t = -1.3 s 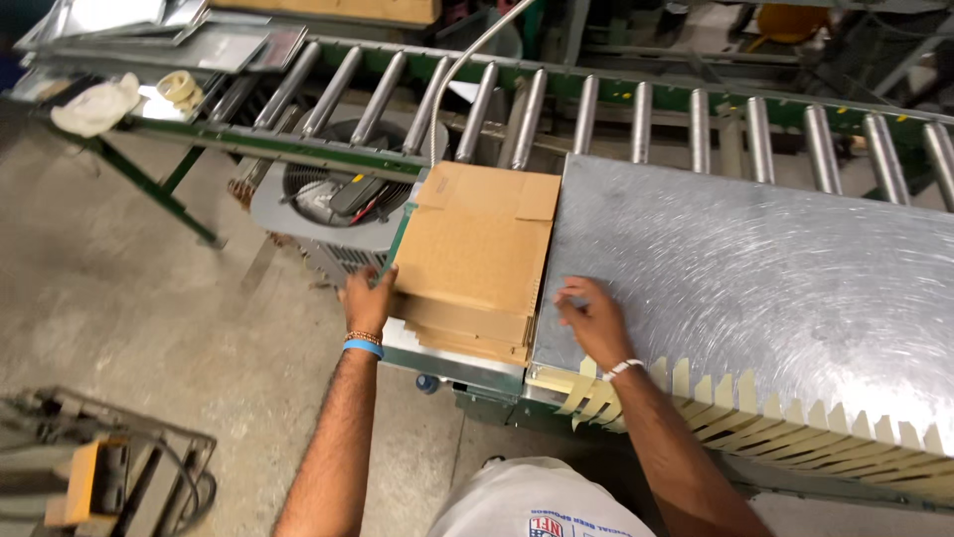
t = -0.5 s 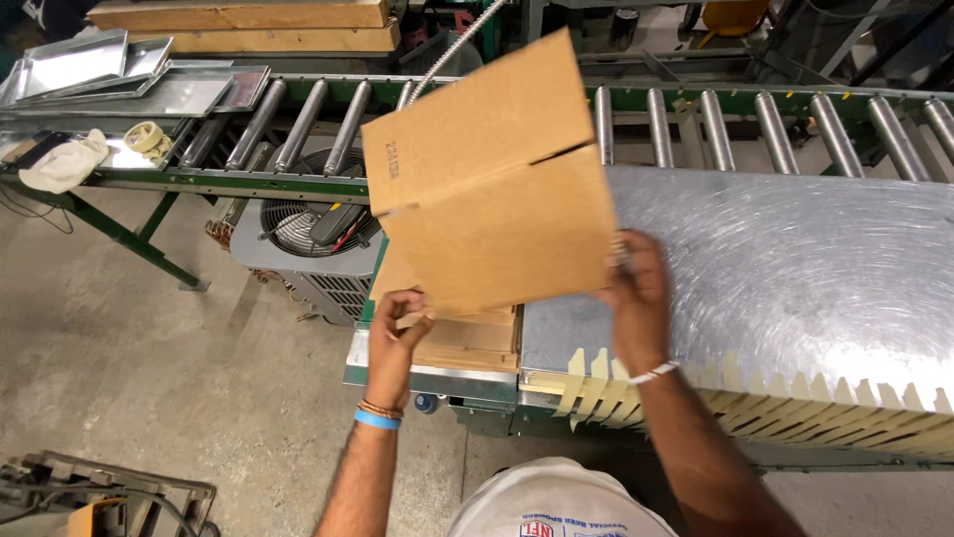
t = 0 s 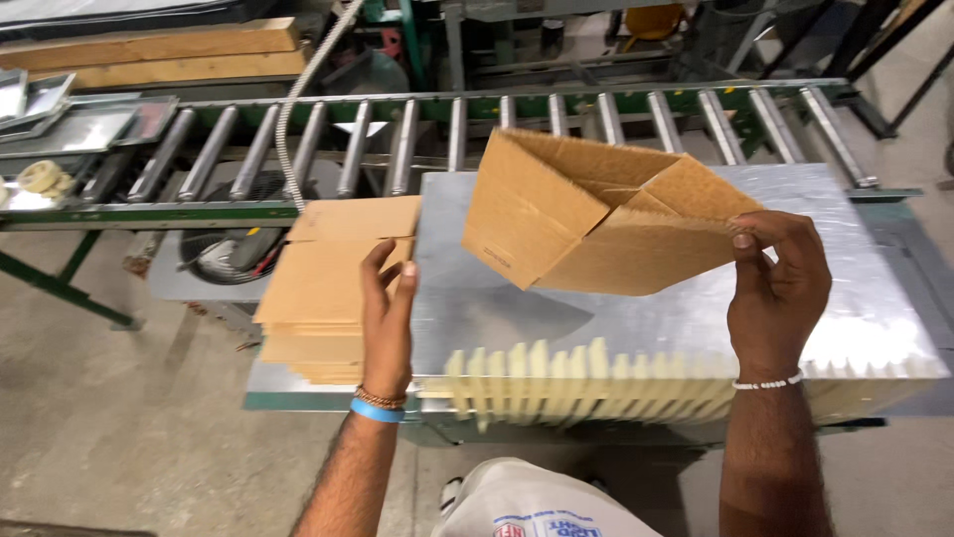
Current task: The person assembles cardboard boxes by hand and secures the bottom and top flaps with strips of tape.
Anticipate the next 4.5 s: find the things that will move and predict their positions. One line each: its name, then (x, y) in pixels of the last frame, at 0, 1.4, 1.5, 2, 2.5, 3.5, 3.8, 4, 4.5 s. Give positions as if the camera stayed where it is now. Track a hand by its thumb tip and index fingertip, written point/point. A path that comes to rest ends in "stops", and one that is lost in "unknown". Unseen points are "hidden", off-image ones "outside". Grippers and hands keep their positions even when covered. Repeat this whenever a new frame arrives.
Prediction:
brown cardboard box: (604, 213) (679, 234) (683, 232) (678, 221) (692, 223) (704, 235) stops
left hand: (408, 270)/(393, 244) (624, 182)/(643, 165) (608, 164)/(638, 156) (666, 278)/(658, 199) (670, 275)/(664, 199) (648, 268)/(656, 196) stops
right hand: (745, 228)/(736, 233) (714, 219)/(732, 178) (710, 223)/(758, 185) (711, 219)/(715, 186) (911, 316)/(932, 301) (848, 423)/(852, 398) (824, 414)/(829, 408) (835, 411)/(835, 413) (901, 407)/(914, 391)

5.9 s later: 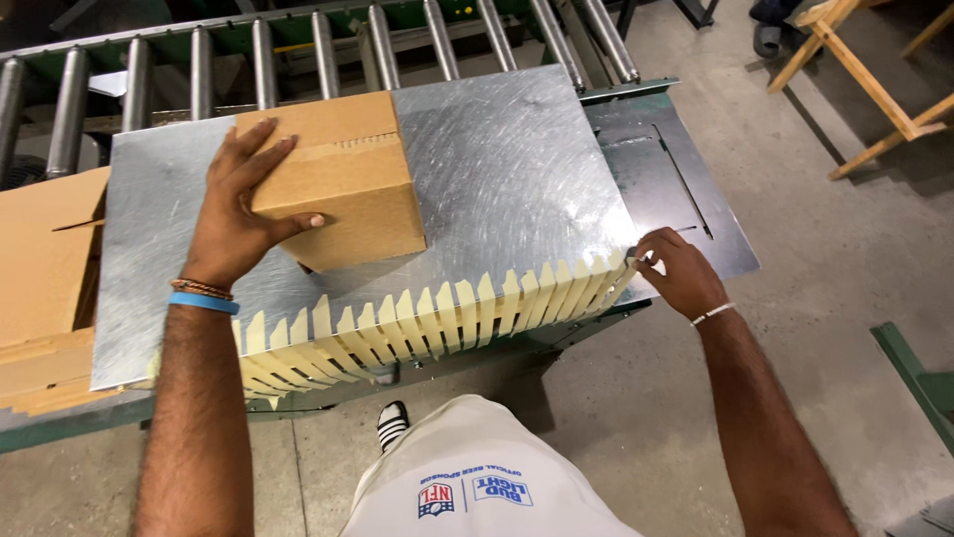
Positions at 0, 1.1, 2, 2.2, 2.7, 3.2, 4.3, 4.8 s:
strip of masking tape: (620, 279) (621, 316) (627, 314) (625, 327) (616, 363) (602, 419) (359, 159) (336, 134)
left hand: (325, 223)/(293, 135) (321, 225)/(290, 142) (327, 223)/(291, 135) (325, 225)/(290, 139) (326, 223)/(291, 141) (326, 226)/(289, 140) (311, 216)/(290, 144) (373, 183)/(305, 114)
right hand: (639, 266)/(638, 260) (642, 329)/(642, 329) (648, 327)/(649, 310) (652, 349)/(650, 348) (641, 415)/(635, 412) (619, 400)/(615, 405) (339, 80)/(339, 67) (324, 71)/(335, 70)

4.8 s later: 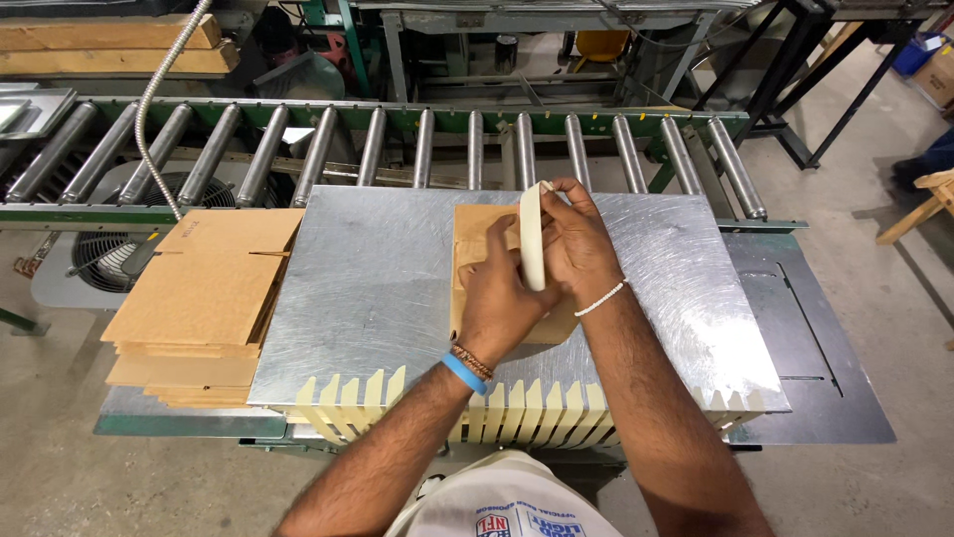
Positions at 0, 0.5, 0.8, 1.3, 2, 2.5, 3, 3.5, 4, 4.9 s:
strip of masking tape: (531, 239) (489, 234) (468, 225) (494, 227) (523, 236) (526, 236) (537, 230) (535, 240) (527, 245) (520, 244)
left hand: (564, 291)/(517, 221) (444, 293)/(431, 285) (385, 257)/(384, 255) (411, 233)/(410, 236) (446, 240)/(444, 243) (445, 231)/(439, 223) (487, 264)/(480, 228) (489, 262)/(483, 226) (480, 263)/(478, 209) (486, 270)/(471, 228)
right hand: (540, 189)/(548, 189) (547, 186)/(560, 187) (539, 191)/(556, 191) (573, 213)/(589, 205) (603, 226)/(609, 216) (600, 226)/(607, 214) (615, 212)/(624, 219) (611, 232)/(618, 240) (594, 249)/(600, 260) (583, 250)/(585, 264)

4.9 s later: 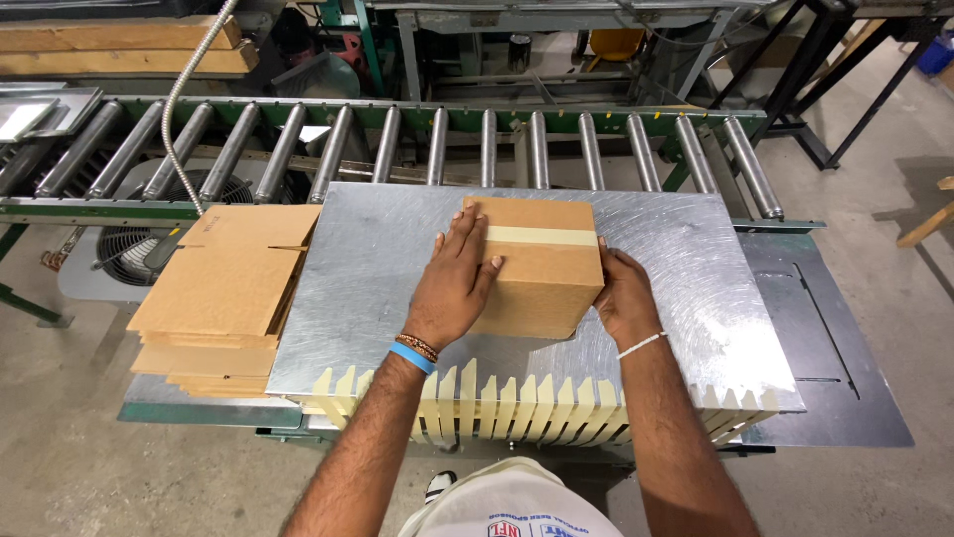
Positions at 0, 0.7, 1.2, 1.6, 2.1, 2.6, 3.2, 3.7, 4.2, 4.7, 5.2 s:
brown cardboard box: (529, 265) (531, 268) (537, 292) (569, 256) (559, 284) (555, 272) (539, 265) (535, 271) stops
strip of masking tape: (534, 236) (533, 244) (537, 316) (569, 344) hidden hidden hidden hidden hidden hidden hidden
left hand: (499, 259)/(485, 218) (521, 268)/(474, 235) (463, 295)/(459, 263) (491, 336)/(496, 292) (463, 289)/(477, 296) (508, 258)/(485, 234) (517, 280)/(482, 221) (537, 291)/(521, 252) (533, 308)/(515, 256) (520, 307)/(507, 252) (507, 303)/(504, 251)
right hand: (596, 243)/(598, 257) (621, 245)/(595, 250) (644, 287)/(614, 283) (685, 300)/(652, 299) (630, 347)/(635, 295) (610, 268)/(618, 232) (569, 274)/(616, 198) (573, 268)/(567, 245) (777, 357)/(784, 340) (718, 462)/(727, 438) (698, 443)/(703, 430)

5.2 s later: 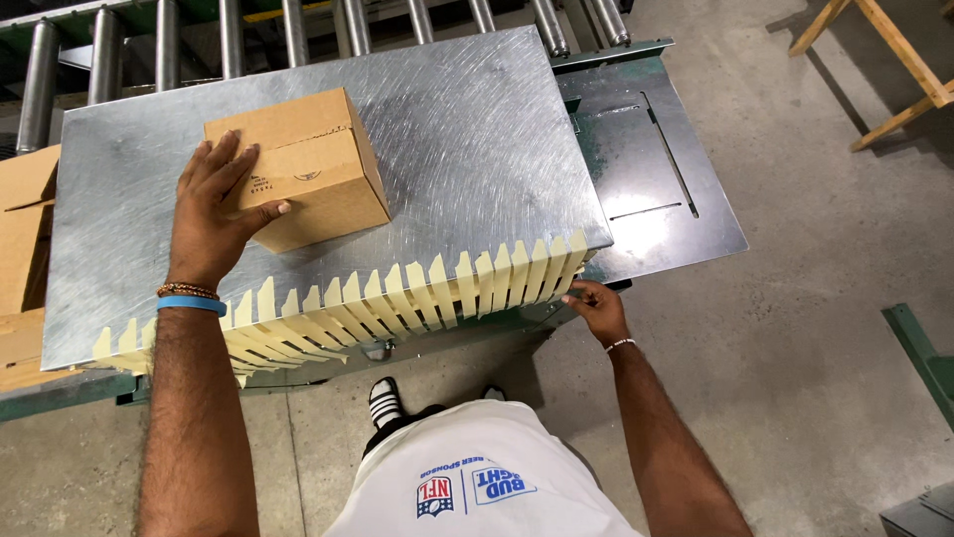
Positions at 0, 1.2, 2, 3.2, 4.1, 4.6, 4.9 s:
strip of masking tape: (572, 261) (573, 262) (573, 256) (569, 263) (578, 283) (577, 322) (567, 353)
right hand: (564, 298)/(569, 285) (588, 241)/(589, 232) (587, 226)/(585, 226) (585, 251)/(589, 240) (610, 285)/(593, 280) (617, 343)/(618, 338) (603, 396)/(599, 395)

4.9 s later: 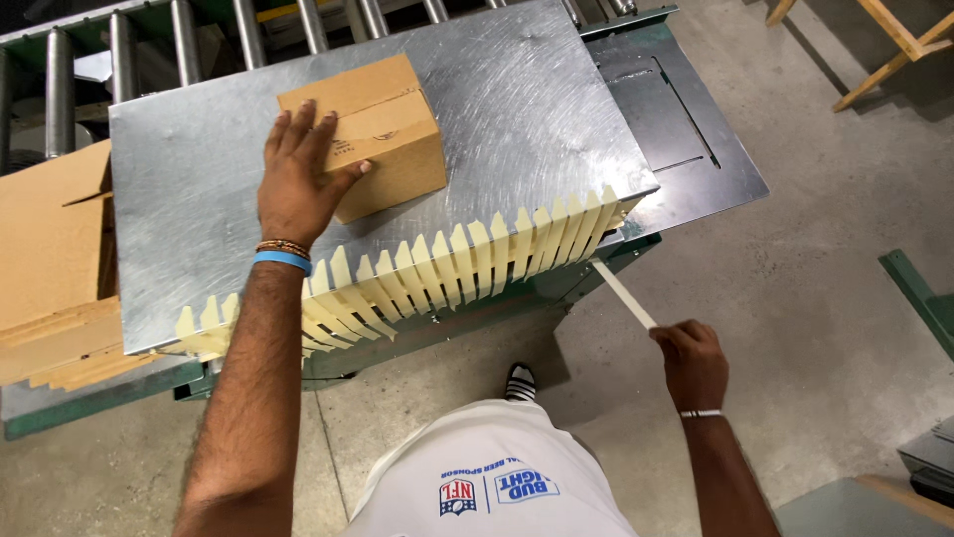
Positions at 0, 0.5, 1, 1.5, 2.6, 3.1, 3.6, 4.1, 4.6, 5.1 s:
strip of masking tape: (625, 295) (553, 380) (392, 122) (372, 114) (306, 106) (277, 106) (269, 102) (265, 90) (352, 95) (362, 94)
left hand: (369, 170)/(331, 117) (369, 166)/(336, 117) (377, 172)/(338, 118) (341, 170)/(311, 109) (232, 132)/(230, 92) (221, 161)/(215, 144) (170, 121)/(165, 119) (160, 108)/(156, 113) (284, 135)/(286, 141) (301, 136)/(304, 142)
right hand: (659, 335)/(655, 334) (573, 341)/(571, 338) (368, 20)/(372, 27) (361, 54)/(358, 52) (371, 42)/(369, 35) (379, 52)/(378, 44) (377, 52)/(378, 49) (356, 69)/(366, 54) (419, 43)/(427, 42) (422, 42)/(427, 36)

